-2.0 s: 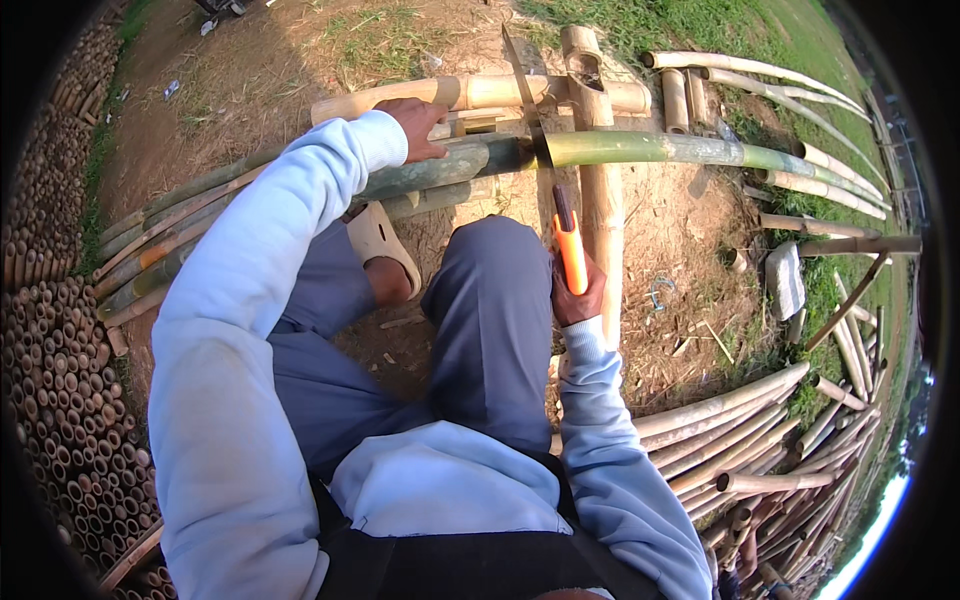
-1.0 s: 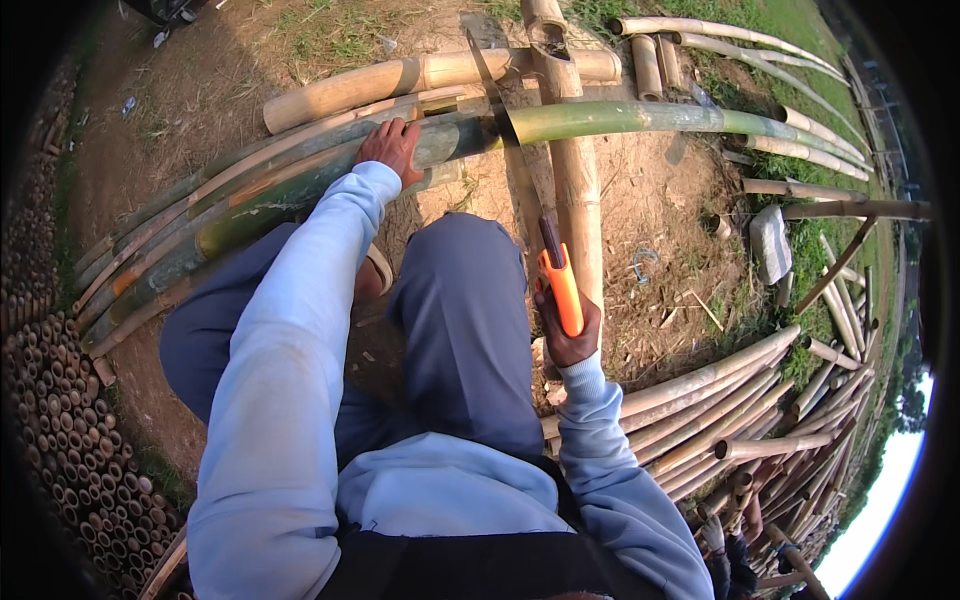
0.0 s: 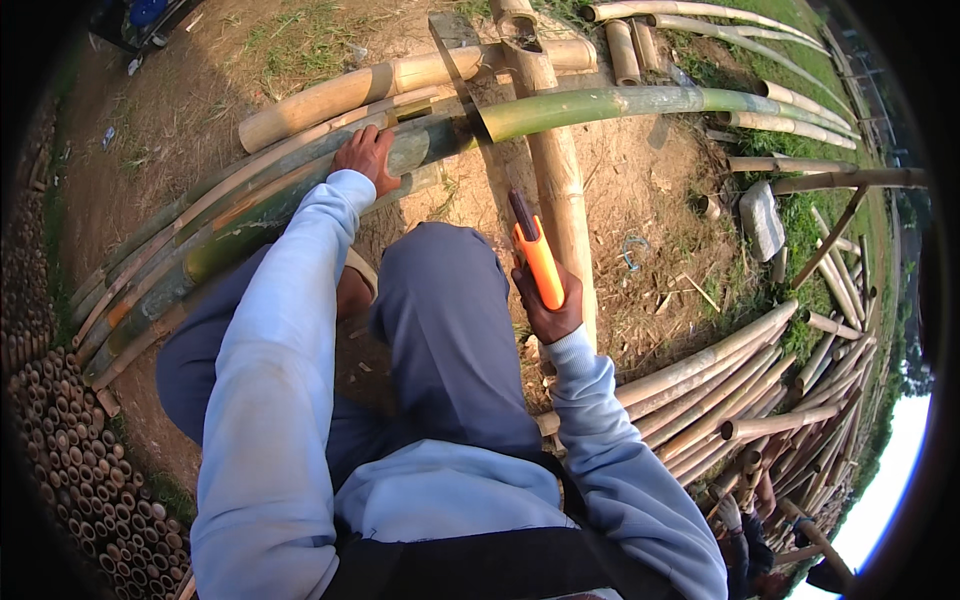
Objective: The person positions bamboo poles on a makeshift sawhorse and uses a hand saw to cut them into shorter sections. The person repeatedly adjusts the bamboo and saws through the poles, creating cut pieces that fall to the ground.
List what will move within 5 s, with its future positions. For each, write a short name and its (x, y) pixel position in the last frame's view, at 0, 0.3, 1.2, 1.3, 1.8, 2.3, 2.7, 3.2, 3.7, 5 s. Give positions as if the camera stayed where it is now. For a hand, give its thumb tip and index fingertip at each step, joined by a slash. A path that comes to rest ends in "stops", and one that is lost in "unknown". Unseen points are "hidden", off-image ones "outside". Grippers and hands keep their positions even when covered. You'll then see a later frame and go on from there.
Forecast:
hand saw with orange handle: (507, 183) (523, 219) (533, 253) (512, 198) (515, 179) (523, 155) (520, 165) (520, 177) (533, 250) (505, 172)
long green bamboo pole: (525, 115) (520, 117) (513, 117) (514, 118) (522, 118) (533, 91) (526, 99) (523, 112) stops
left hand: (392, 177)/(390, 139) (394, 179)/(388, 141) (394, 178)/(388, 139) (394, 178)/(388, 140) (387, 181)/(388, 144) (376, 159)/(377, 110) (383, 166)/(381, 114) (382, 184)/(381, 131) (415, 148)/(410, 122) (421, 150)/(414, 126)
right hand: (517, 279)/(523, 272) (531, 309)/(536, 293) (546, 347)/(551, 320) (531, 292)/(534, 281) (537, 265)/(542, 254) (540, 261)/(542, 253) (537, 268)/(539, 252) (537, 281)/(538, 263) (550, 358)/(553, 331) (526, 267)/(531, 264)

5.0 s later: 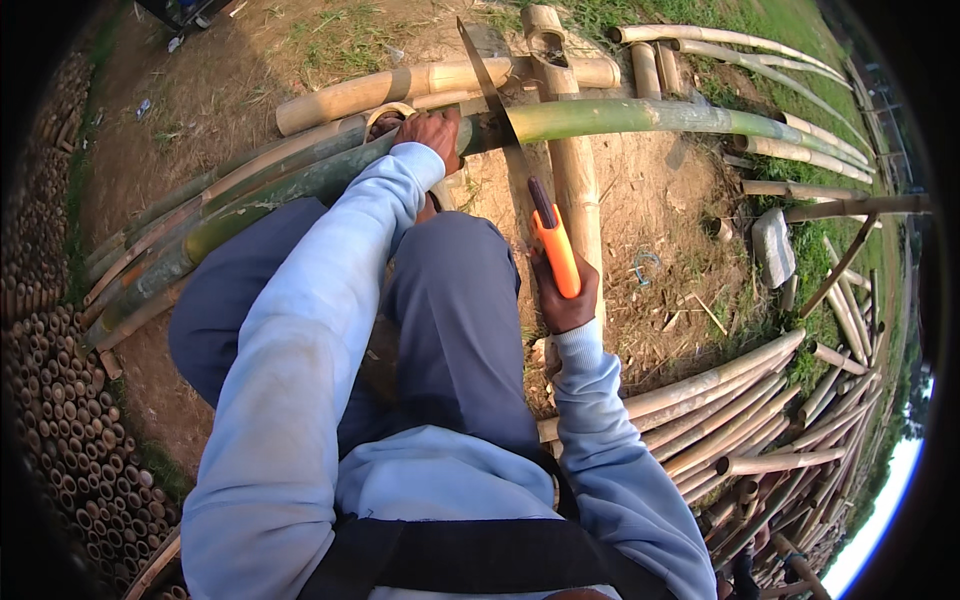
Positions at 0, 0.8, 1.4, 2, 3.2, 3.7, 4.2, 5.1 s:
hand saw with orange handle: (525, 172) (538, 238) (543, 279) (537, 270) (516, 179) (531, 241) (537, 282) (654, 282)
long green bamboo pole: (543, 122) (532, 120) (536, 122) (533, 123) (528, 123) (531, 122) (539, 119) (621, 107)
left hand: (448, 149)/(443, 126) (451, 153)/(441, 120) (452, 158)/(443, 125) (452, 161)/(441, 129) (448, 157)/(439, 122) (450, 159)/(439, 127) (449, 162)/(436, 126) (422, 153)/(419, 109)
right hand: (539, 263)/(543, 261) (546, 338)/(552, 309) (547, 377)/(558, 347) (545, 365)/(552, 336) (526, 266)/(530, 254) (539, 337)/(544, 311) (542, 373)/(550, 348) (609, 358)/(621, 351)

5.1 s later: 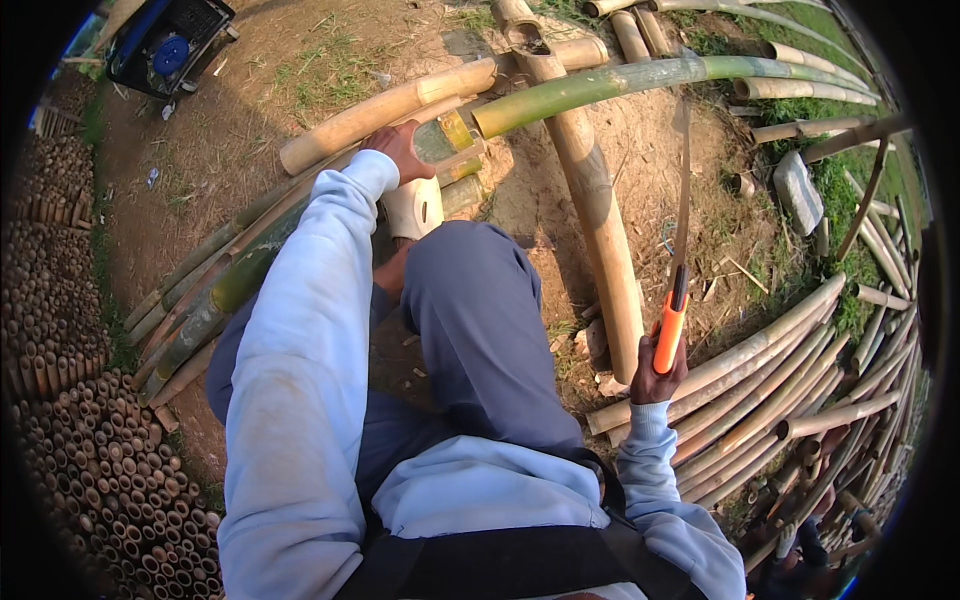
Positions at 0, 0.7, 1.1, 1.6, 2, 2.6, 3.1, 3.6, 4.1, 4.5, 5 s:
hand saw with orange handle: (679, 255) (645, 276) (646, 279) (648, 277) (647, 280) (646, 288) (650, 285) (646, 287) (652, 267) stops
long green bamboo pole: (622, 79) (622, 79) (622, 79) (646, 73) (653, 73) (662, 79) (545, 103) (523, 101) (516, 100) (554, 94) (537, 97)
shorter green bamboo section: (262, 258) (323, 274) (323, 314) (367, 267) stops
left hand: (427, 170)/(414, 128) (462, 227)/(463, 204) (454, 240)/(448, 219) (513, 139)/(485, 84) (507, 148)/(487, 109) (383, 198)/(369, 150) (260, 281)/(258, 234) (459, 155)/(439, 106) (457, 163)/(445, 120) (339, 225)/(331, 184) (210, 254)/(200, 222)
right hand: (647, 340)/(658, 331) (606, 352)/(623, 330) (610, 349)/(627, 329) (602, 352)/(617, 333) (598, 345)/(613, 334) (590, 341)/(606, 323) (594, 345)/(608, 327) (608, 363)/(625, 335) (641, 347)/(673, 317) (629, 357)/(661, 328) (599, 326)/(631, 290)

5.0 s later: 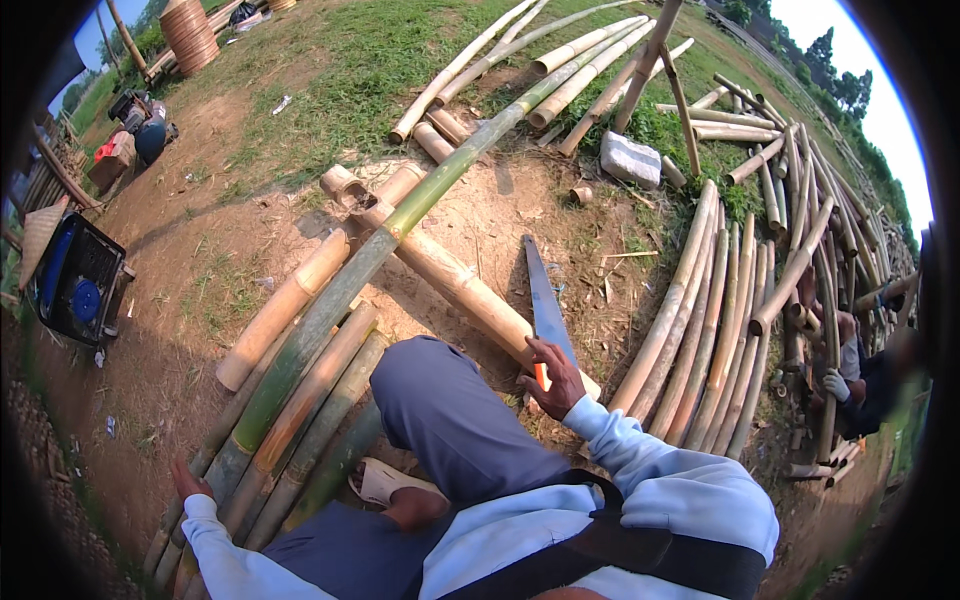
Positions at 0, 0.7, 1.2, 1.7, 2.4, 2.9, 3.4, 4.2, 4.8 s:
long green bamboo pole: (382, 243) (338, 295) (308, 348) (293, 422) stops
tan split bamboo strip: (237, 399) (237, 399) (237, 399) (237, 399) (224, 435) (199, 451) (191, 544) (220, 561) (219, 546)
left hand: (196, 480)/(175, 454) (358, 320)/(325, 288) (336, 352)/(312, 320) (231, 500)/(218, 478) (280, 381)/(265, 367) (257, 374)/(248, 370) (227, 425)/(216, 418) (270, 443)/(255, 440) (281, 432)/(264, 431)
right hand: (524, 381)/(529, 339) (458, 431)/(460, 342) (451, 426)/(452, 334) (454, 414)/(451, 332) (463, 420)/(476, 328) (450, 409)/(449, 317) (292, 345)/(260, 323) (334, 336)/(312, 321) (341, 317)/(318, 309)

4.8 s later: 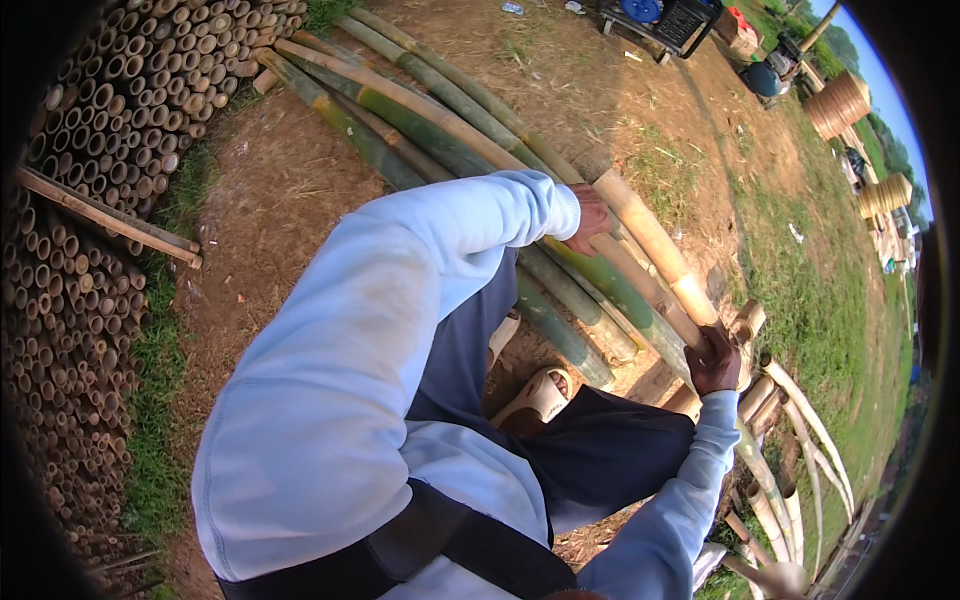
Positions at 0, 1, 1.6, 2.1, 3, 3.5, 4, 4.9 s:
hand saw with orange handle: (669, 478) (669, 478) (609, 502) (628, 527) (654, 426) (654, 416) (657, 405) (662, 389)
long green bamboo pole: (600, 276) (600, 276) (600, 276) (600, 276) (699, 371) (699, 372) (700, 373) (679, 353)
tan split bamboo strip: (510, 162) (608, 233) (622, 260) (624, 266) (629, 269) (635, 275) (635, 275) (606, 240)
left hand: (586, 254)/(582, 230) (596, 291)/(614, 259) (589, 299)/(622, 254) (595, 304)/(625, 261) (593, 297)/(617, 269) (593, 294)/(612, 269) (590, 295)/(611, 270) (583, 291)/(602, 268)
right hand: (689, 348)/(700, 327) (644, 343)/(661, 319) (545, 496)/(569, 500) (582, 541)/(592, 540) (614, 482)/(615, 481) (612, 464)/(617, 460) (610, 463)/(609, 463) (623, 439)/(623, 437)

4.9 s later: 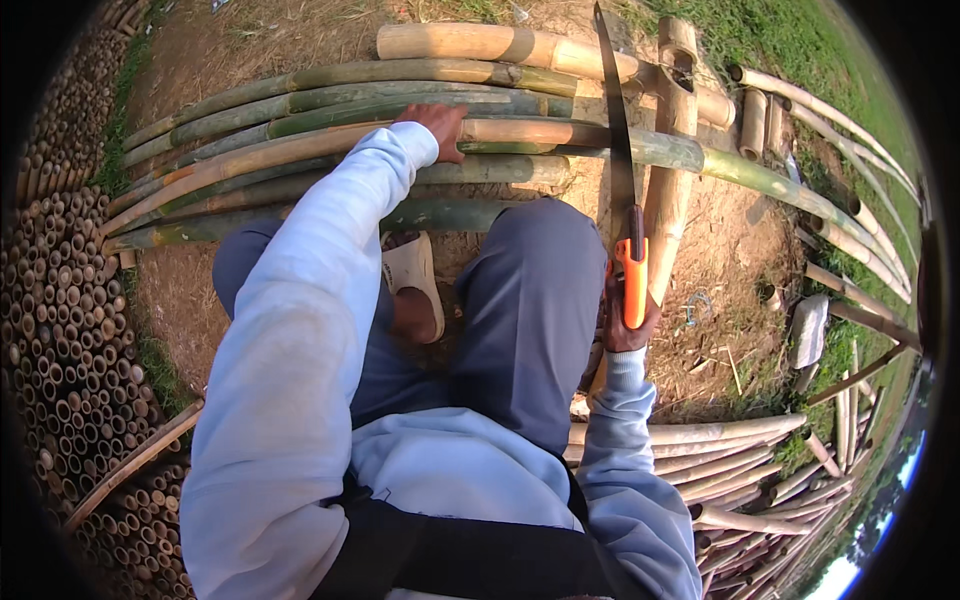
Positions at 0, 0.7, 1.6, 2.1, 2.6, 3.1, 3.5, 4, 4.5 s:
hand saw with orange handle: (626, 187) (620, 193) (628, 190) (624, 200) (625, 233) (626, 246) (627, 166) (631, 147) (639, 131)
long green bamboo pole: (600, 142) (623, 140) (625, 140) (623, 140) (626, 140) (624, 138) (477, 123) stops
tan split bamboo strip: (338, 141) (336, 140) (345, 137) (347, 136) (347, 137) (351, 134) (344, 139) (295, 187) (332, 207)
left hand: (455, 157)/(459, 117) (447, 153)/(450, 112) (452, 152)/(452, 111) (452, 151)/(451, 110) (451, 150)/(452, 110) (452, 150)/(453, 108) (466, 145)/(464, 109) (472, 212)/(468, 182) (478, 232)/(492, 199)
right hand: (611, 281)/(611, 278) (598, 290)/(603, 291) (610, 281)/(611, 284) (604, 290)/(608, 289) (604, 318)/(609, 308) (606, 331)/(612, 321) (614, 248)/(616, 247) (641, 237)/(635, 243) (643, 236)/(665, 227)

